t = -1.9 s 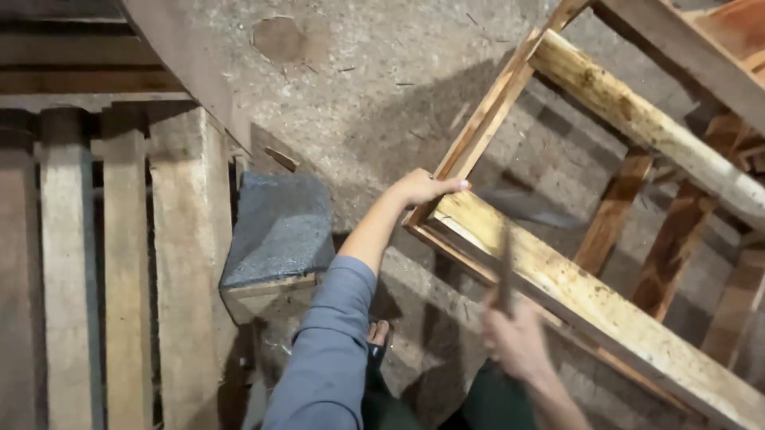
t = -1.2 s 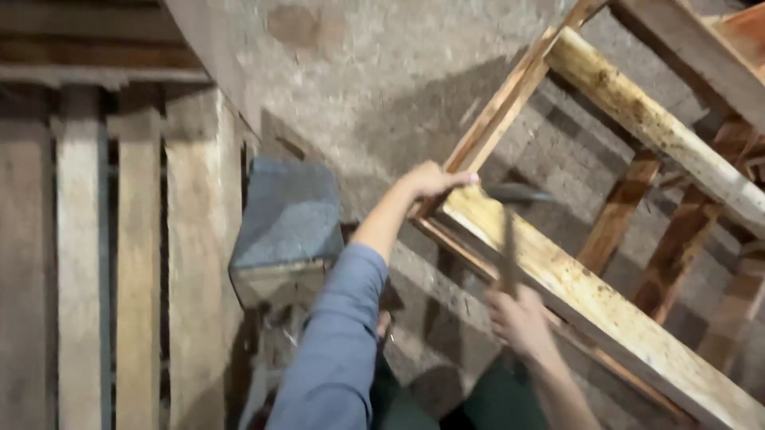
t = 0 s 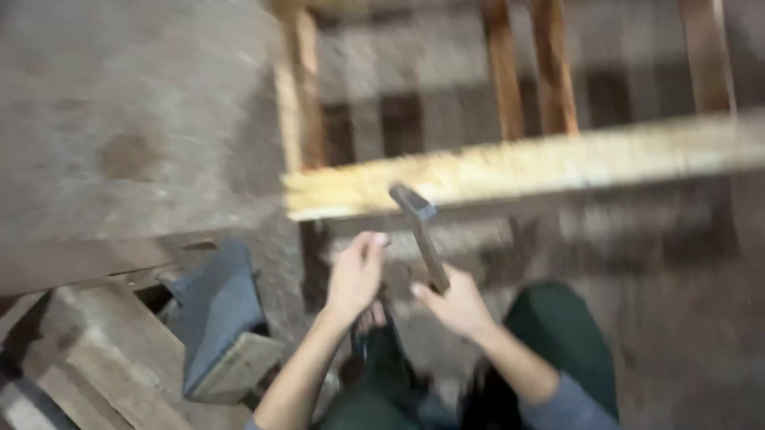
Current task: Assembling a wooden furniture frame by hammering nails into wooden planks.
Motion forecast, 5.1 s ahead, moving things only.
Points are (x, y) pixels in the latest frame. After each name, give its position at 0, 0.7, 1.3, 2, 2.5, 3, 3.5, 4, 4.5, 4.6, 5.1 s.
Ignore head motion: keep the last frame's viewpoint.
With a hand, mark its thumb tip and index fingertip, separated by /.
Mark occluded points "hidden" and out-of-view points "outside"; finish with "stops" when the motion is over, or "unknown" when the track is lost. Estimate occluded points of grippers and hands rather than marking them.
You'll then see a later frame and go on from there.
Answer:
hammer with wooden handle: (426, 242) (568, 259) (595, 255) (560, 248) (575, 244) (572, 227) (558, 281) (561, 258) (717, 308) (582, 258) (572, 238)
bunch of nails: hidden (504, 284) (514, 194) (511, 202) hidden hidden hidden hidden hidden hidden hidden
left hand: (379, 241)/(384, 244) (530, 294)/(527, 295) (534, 195)/(531, 188) (523, 204)/(524, 196) (506, 162)/(494, 166) (493, 156)/(479, 163) (492, 153)/(477, 161) (489, 152)/(475, 160) (477, 152)/(467, 159) (473, 155)/(465, 159) (467, 154)/(465, 156)
right hand: (416, 294)/(422, 283) (536, 299)/(535, 299) (575, 294)/(574, 302) (549, 294)/(546, 297) (570, 283)/(569, 294) (549, 275)/(547, 281) (539, 292)/(537, 306) (530, 293)/(534, 301) (600, 294)/(602, 308) (566, 293)/(571, 302) (550, 281)/(554, 290)

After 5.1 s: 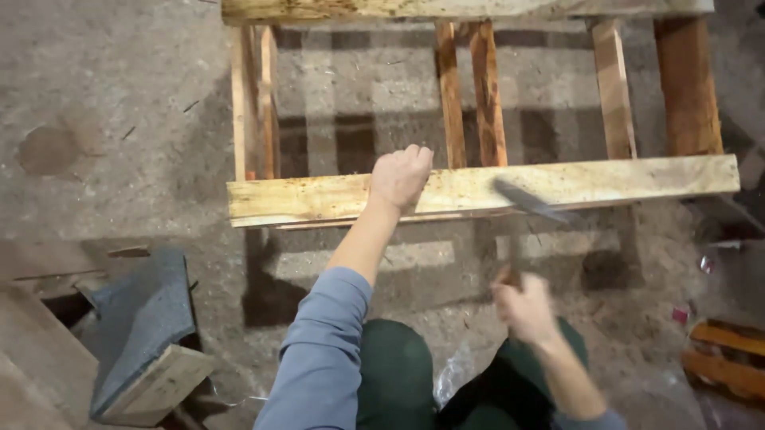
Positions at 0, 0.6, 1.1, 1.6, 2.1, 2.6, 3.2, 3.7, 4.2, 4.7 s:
hammer with wooden handle: (516, 239) (538, 240) (647, 317) (470, 335) (528, 277) (539, 265) (499, 235) (527, 246) (491, 242) (510, 252)
left hand: (420, 155)/(418, 157) (423, 148)/(418, 153) (462, 151)/(451, 132) (478, 174)/(498, 118) (509, 140)/(490, 141) (513, 141)/(507, 135) (512, 143)/(509, 137) (504, 141)/(499, 137) (503, 138)/(497, 135) (494, 137)/(483, 139)
right hand: (495, 280)/(499, 289) (504, 267)/(503, 266) (611, 333)/(599, 347) (455, 346)/(446, 353) (510, 281)/(505, 288) (534, 271)/(519, 283) (493, 230)/(492, 248) (506, 256)/(502, 265) (470, 245)/(474, 249) (540, 185)/(535, 186)

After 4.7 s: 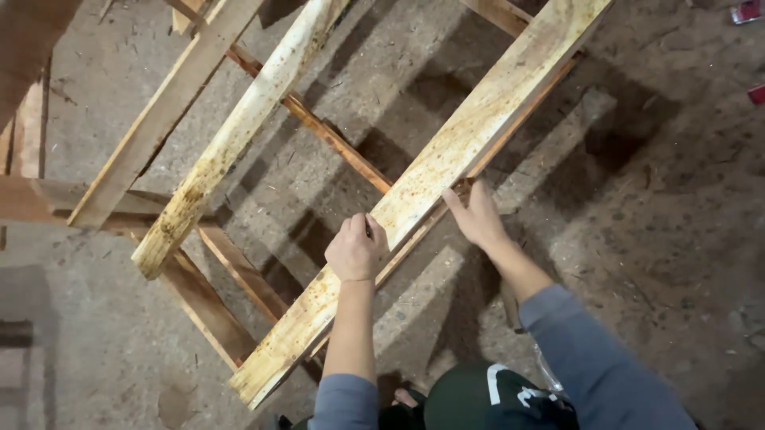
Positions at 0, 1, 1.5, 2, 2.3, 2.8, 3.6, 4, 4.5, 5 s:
hammer with wooden handle: (490, 257) (489, 265) (470, 210) (476, 229) (467, 256) (458, 272) (473, 280) (466, 316) (480, 348) (540, 335)
bunch of nails: (368, 228) (368, 231) (358, 231) (348, 231) (341, 232) (349, 247) (316, 269) hidden hidden hidden
right hand: (450, 193)/(459, 183) (434, 206)/(454, 198) (484, 249)/(496, 224) (471, 249)/(468, 249) (457, 256)/(461, 272) (441, 265)/(446, 277) (475, 290)/(473, 304) (482, 326)/(483, 303) (493, 353)/(485, 327) (555, 323)/(542, 310)

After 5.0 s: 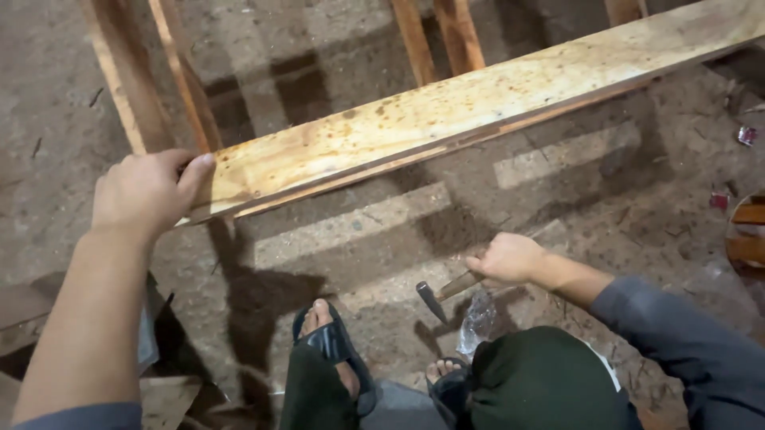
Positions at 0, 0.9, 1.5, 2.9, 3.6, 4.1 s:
hammer with wooden handle: (464, 282) (307, 305) (288, 253) (327, 300) (610, 183) (677, 141)
left hand: (208, 162)/(197, 163) (147, 193)/(157, 202) (162, 198)/(169, 203) (168, 192)/(179, 196) (296, 204)/(241, 153) (485, 195)/(469, 133)
right hand: (486, 278)/(480, 263) (324, 307)/(333, 280) (308, 270)/(326, 242) (339, 276)/(337, 260) (599, 235)/(603, 233) (673, 198)/(676, 214)

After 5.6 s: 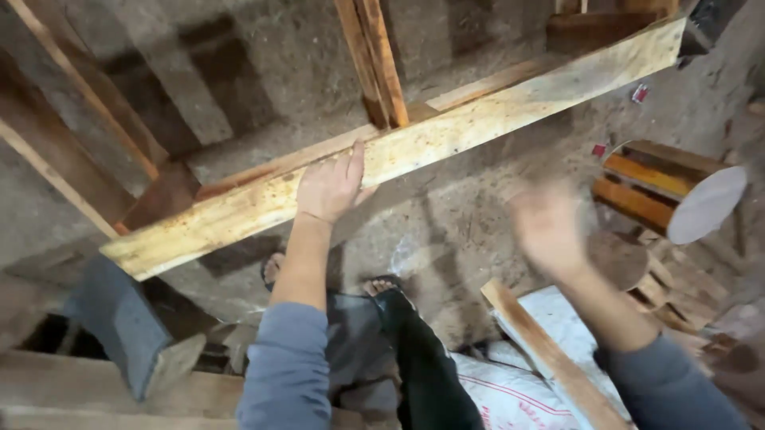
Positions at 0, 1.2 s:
left hand: (370, 188)/(355, 141) (353, 186)/(340, 134)
right hand: (502, 246)/(498, 254) (467, 306)/(463, 292)

